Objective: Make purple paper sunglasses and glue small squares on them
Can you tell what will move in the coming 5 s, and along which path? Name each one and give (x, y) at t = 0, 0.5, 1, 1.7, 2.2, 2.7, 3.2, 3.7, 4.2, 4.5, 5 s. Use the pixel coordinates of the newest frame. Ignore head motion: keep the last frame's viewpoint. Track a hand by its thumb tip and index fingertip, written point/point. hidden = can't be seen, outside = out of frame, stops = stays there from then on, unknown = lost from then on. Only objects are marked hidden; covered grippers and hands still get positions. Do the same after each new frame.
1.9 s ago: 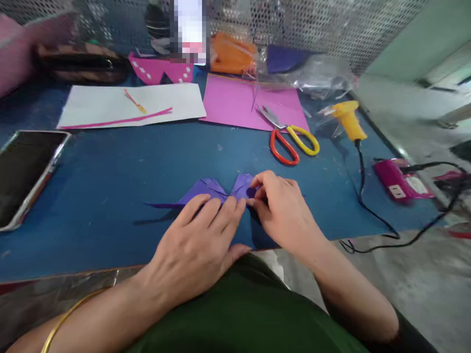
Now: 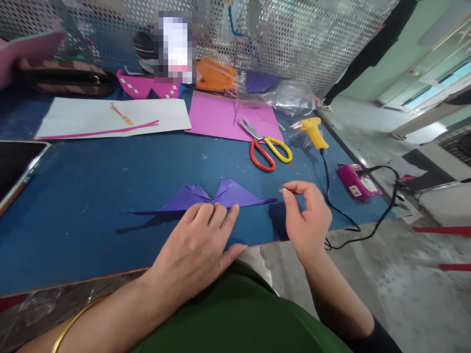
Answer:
left hand: (237, 241)/(237, 207) (234, 239)/(234, 207) (237, 239)/(232, 205) (227, 236)/(230, 209) (238, 239)/(231, 205) (224, 244)/(228, 211) (193, 208)/(196, 212) (200, 205)/(190, 217) (198, 205)/(189, 217) (196, 205)/(189, 217) (189, 206)/(183, 218)
right hand: (286, 191)/(282, 190) (245, 225)/(235, 206) (261, 224)/(255, 202) (233, 237)/(227, 209) (265, 224)/(266, 201) (223, 245)/(221, 209) (214, 242)/(209, 213) (209, 242)/(209, 210) (207, 239)/(203, 213) stops

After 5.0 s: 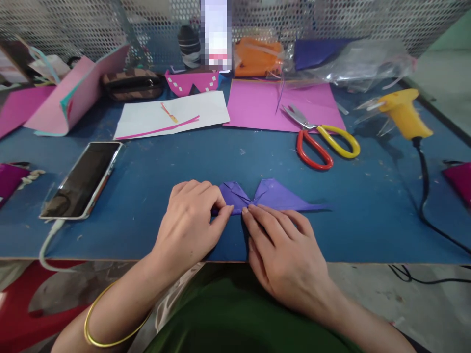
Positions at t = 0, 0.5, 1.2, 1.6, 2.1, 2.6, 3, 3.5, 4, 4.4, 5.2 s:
left hand: (228, 203)/(222, 215) (226, 204)/(221, 217) (219, 206)/(212, 218) (218, 206)/(211, 218) (218, 208)/(211, 220) (207, 209)/(199, 222) (206, 209)/(199, 220) (207, 209)/(198, 221) (194, 210)/(183, 223) (196, 226)/(205, 217) (168, 256)/(175, 224)
right hand: (249, 239)/(242, 211) (236, 243)/(232, 212) (235, 244)/(228, 213) (237, 246)/(229, 214) (231, 248)/(224, 217) (227, 247)/(219, 215) (227, 249)/(219, 216) (214, 253)/(211, 214) (218, 251)/(210, 216) stops

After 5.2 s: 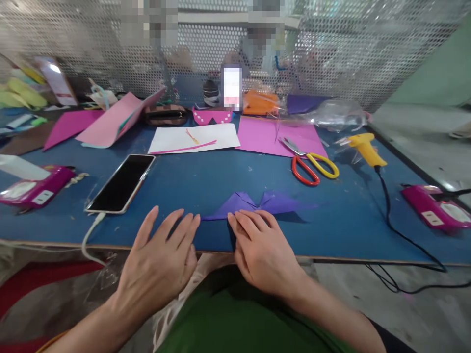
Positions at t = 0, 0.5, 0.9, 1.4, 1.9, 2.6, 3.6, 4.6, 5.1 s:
left hand: (194, 244)/(199, 220) (231, 247)/(237, 217) (246, 253)/(238, 215) (272, 247)/(267, 214) (271, 244)/(270, 212) (267, 245)/(268, 213) unknown
right hand: (235, 243)/(227, 215) (240, 240)/(237, 214) (281, 234)/(277, 213) (304, 227)/(298, 211) (314, 229)/(306, 211) (312, 231)/(305, 211) (271, 238)/(267, 211) (291, 238)/(285, 217) (312, 233)/(308, 215)

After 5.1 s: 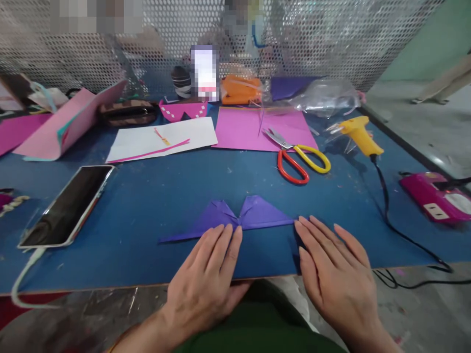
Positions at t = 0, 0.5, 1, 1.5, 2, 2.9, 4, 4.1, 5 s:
left hand: (248, 269)/(239, 231) (248, 267)/(243, 229) (238, 268)/(240, 232) (188, 281)/(175, 242) (215, 244)/(225, 234) (227, 238)/(229, 231) (231, 224)/(235, 227) (230, 221)/(233, 227) (230, 216)/(226, 228)
right hand: (300, 247)/(295, 225) (312, 247)/(306, 222) (248, 260)/(241, 231) (250, 259)/(240, 233) (248, 260)/(239, 235) (252, 236)/(247, 234) (247, 221)/(245, 229) (247, 221)/(245, 228) (246, 221)/(243, 215)

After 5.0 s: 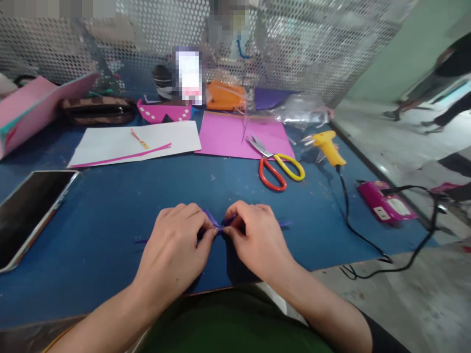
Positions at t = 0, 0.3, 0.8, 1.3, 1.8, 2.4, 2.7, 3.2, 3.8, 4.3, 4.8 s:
left hand: (214, 225)/(210, 238) (213, 225)/(209, 236) (214, 222)/(211, 235) (213, 225)/(209, 235) (201, 238)/(210, 237) (202, 254)/(211, 238) (214, 257)/(216, 232) (217, 264)/(220, 233) (223, 262)/(229, 229) (221, 259)/(227, 229) (237, 262)/(243, 229)
right hand: (230, 228)/(226, 223) (229, 227)/(227, 223) (231, 226)/(224, 216) (230, 225)/(224, 218) (229, 224)/(226, 221) (224, 223)/(226, 216) (227, 225)/(227, 221) (238, 224)/(239, 222) (241, 222)/(244, 223) stops

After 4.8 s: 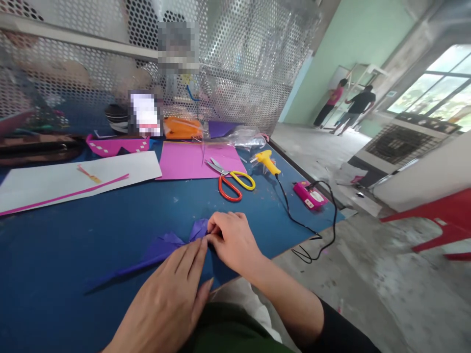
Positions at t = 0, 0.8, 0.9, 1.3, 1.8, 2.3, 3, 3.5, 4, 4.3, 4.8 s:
left hand: (206, 277)/(208, 243) (209, 274)/(212, 242) (209, 274)/(212, 242) (210, 274)/(212, 240) (210, 274)/(213, 241) (200, 291)/(194, 256) (160, 267)/(169, 258) (163, 263)/(169, 268) (154, 275)/(165, 269) (156, 285)/(167, 272) (116, 337)/(127, 304)
right hand: (211, 236)/(210, 235) (222, 245)/(215, 239) (219, 255)/(213, 239) (235, 256)/(233, 231) (226, 260)/(226, 232) (208, 275)/(206, 244) (189, 290)/(184, 257) (183, 298)/(178, 259) (180, 298)/(176, 259) (180, 297)/(172, 261) (182, 294)/(173, 261)

